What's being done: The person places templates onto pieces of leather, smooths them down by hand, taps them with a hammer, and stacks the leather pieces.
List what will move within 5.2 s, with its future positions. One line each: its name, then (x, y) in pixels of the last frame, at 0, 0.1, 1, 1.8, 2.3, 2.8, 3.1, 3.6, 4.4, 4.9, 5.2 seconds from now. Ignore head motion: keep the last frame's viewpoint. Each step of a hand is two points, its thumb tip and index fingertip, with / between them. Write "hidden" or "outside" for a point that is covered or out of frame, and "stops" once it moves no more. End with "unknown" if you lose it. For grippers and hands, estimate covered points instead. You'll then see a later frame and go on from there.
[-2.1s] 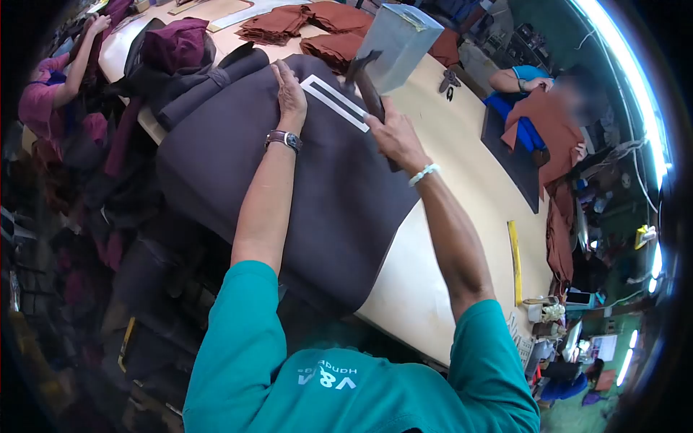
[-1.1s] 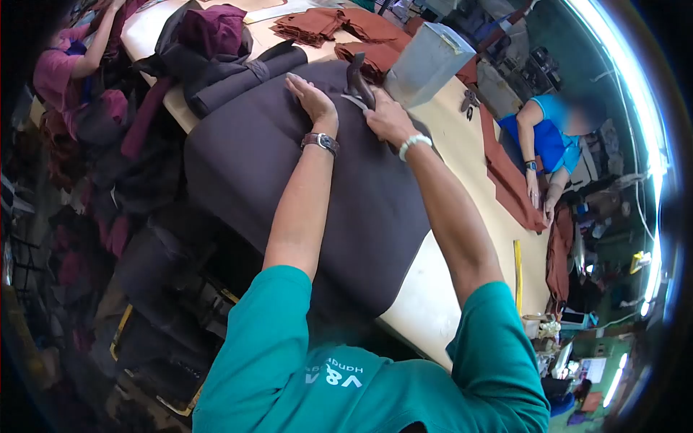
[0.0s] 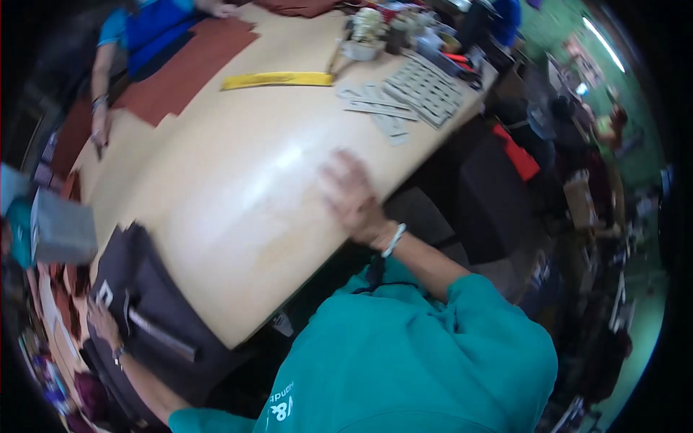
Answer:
dark leather piece: (498, 195) (498, 195) (501, 180) (496, 166) (261, 266) (266, 214) (279, 228) (279, 231) (285, 211) (276, 223) (276, 223)
yellow guide strip: (277, 79) (277, 79) (277, 79) (277, 79) (277, 79) (277, 79) (277, 79) (277, 79) (277, 79) (253, 88) (213, 120)
left hand: (99, 308)/(95, 293) (94, 312)/(86, 299) (290, 234)/(266, 219) (298, 225)/(275, 210) (170, 203)/(139, 174) (272, 223)/(232, 207) (293, 231)/(251, 211) (275, 239)/(232, 218) (309, 239)/(271, 215) (316, 246)/(275, 225) (318, 247)/(277, 226)
right hand: (325, 202)/(324, 168) (417, 153)/(428, 134) (472, 132)/(474, 135) (528, 125)/(527, 122) (84, 241)/(28, 218) (337, 146)/(313, 119) (301, 199)/(293, 169) (379, 226)/(382, 216) (312, 156)/(311, 128) (262, 94)/(259, 70) (226, 128)/(208, 94)

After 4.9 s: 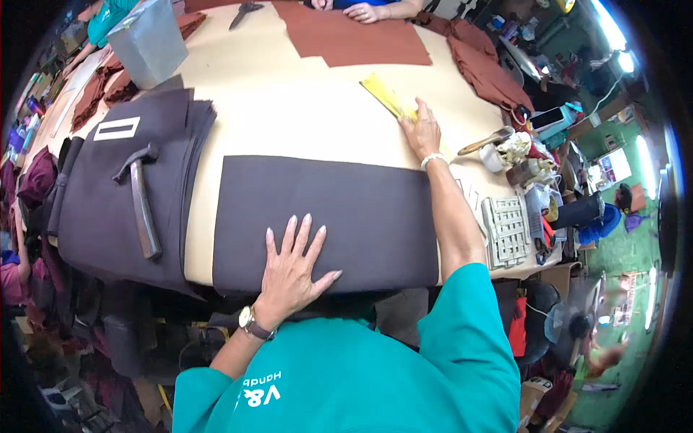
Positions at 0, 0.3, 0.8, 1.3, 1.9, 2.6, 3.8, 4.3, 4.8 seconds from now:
yellow guide strip: (398, 107) (360, 103) (331, 201) (328, 188) (325, 186) (322, 181) (330, 184) stops
left hand: (336, 275)/(322, 229) (336, 276)/(323, 230) (281, 234)/(259, 197) (273, 225)/(261, 196) (276, 223)/(260, 195) (273, 217)/(258, 188) unknown
right hand: (402, 119)/(417, 100) (364, 120)/(378, 81) (398, 223)/(422, 208) (400, 214)/(406, 198) (394, 216)/(400, 198) stops

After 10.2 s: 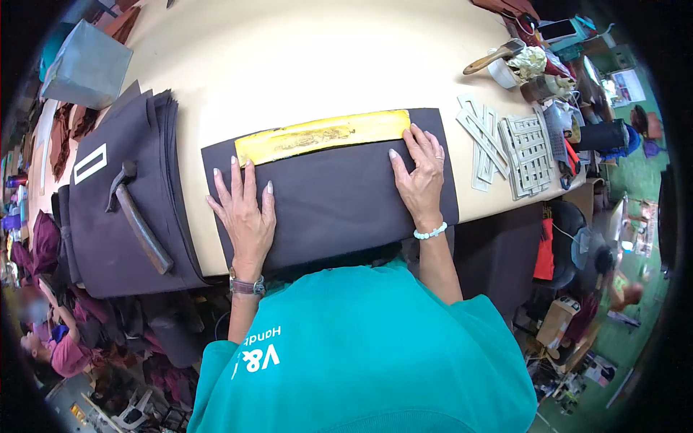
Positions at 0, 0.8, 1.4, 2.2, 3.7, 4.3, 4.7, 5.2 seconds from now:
white slotted rectangular template: (483, 141) (483, 141) (483, 141) (483, 143) (365, 161) (331, 163) stops
left hand: (266, 189)/(248, 161) (268, 184)/(249, 160) (267, 182)/(248, 157) (299, 165)/(283, 141) (261, 148)/(266, 143) (270, 173)/(262, 134) stops
right hand: (395, 154)/(407, 134) (394, 153)/(405, 132) (392, 151)/(402, 130) (513, 156)/(514, 150) (415, 154)/(415, 146) (380, 155)/(387, 137) stops

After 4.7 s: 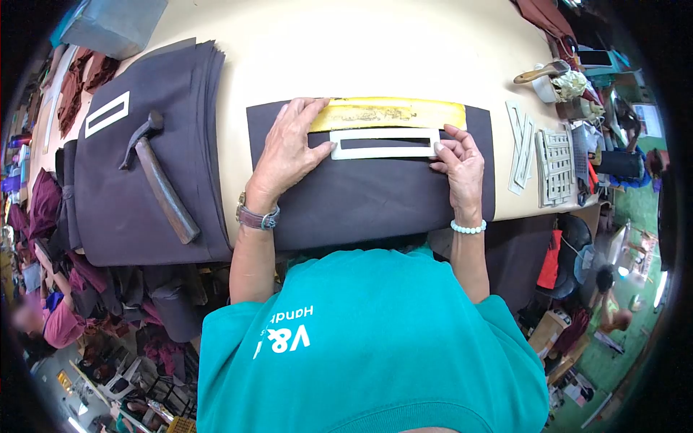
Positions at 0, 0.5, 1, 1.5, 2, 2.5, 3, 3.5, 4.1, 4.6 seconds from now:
left hand: (329, 144)/(325, 100) (330, 144)/(327, 100) (331, 145)/(329, 102) (332, 144)/(328, 103) (331, 145)/(328, 104) (335, 149)/(337, 130) (347, 173)/(344, 147) (344, 174)/(345, 149) (333, 178)/(329, 153) (368, 104)/(343, 68)
right hand: (438, 144)/(443, 128) (438, 145)/(449, 129) (438, 146)/(449, 132) (436, 145)/(446, 134) (435, 144)/(444, 133) (438, 149)/(439, 146) (411, 155)/(409, 141) (444, 158)/(442, 129) (449, 174)/(450, 147) (393, 102)/(413, 68)

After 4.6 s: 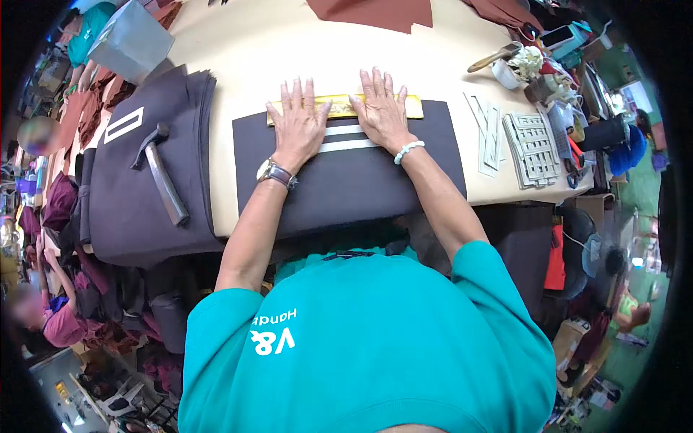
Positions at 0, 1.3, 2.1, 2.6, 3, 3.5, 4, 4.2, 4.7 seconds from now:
claw hammer: (160, 174) hidden hidden hidden hidden (244, 119) (191, 165) (197, 160) (161, 162)
dark leather piece: (349, 166) (115, 212) (150, 183) (150, 187) (146, 193) (153, 184) (154, 173) stops
yellow guide strip: (343, 106) (421, 55) stops
white slotted rectangular template: (342, 137) (65, 177) (118, 124) stops
left hand: (326, 108)/(305, 82) (33, 268)/(23, 252) (126, 115)/(111, 110) (137, 111)/(127, 113) (140, 111)/(128, 111) (143, 107)/(127, 112) (145, 108)/(129, 109) (145, 109)/(129, 109) (133, 113)/(124, 106)
right hand: (349, 104)/(363, 74) (144, 82)/(147, 46) (166, 90)/(175, 60) (160, 121)/(159, 92) (155, 129)/(140, 116) (210, 83)/(203, 68) (156, 124)/(147, 117) (174, 122)/(172, 110) (471, 130)/(485, 119)

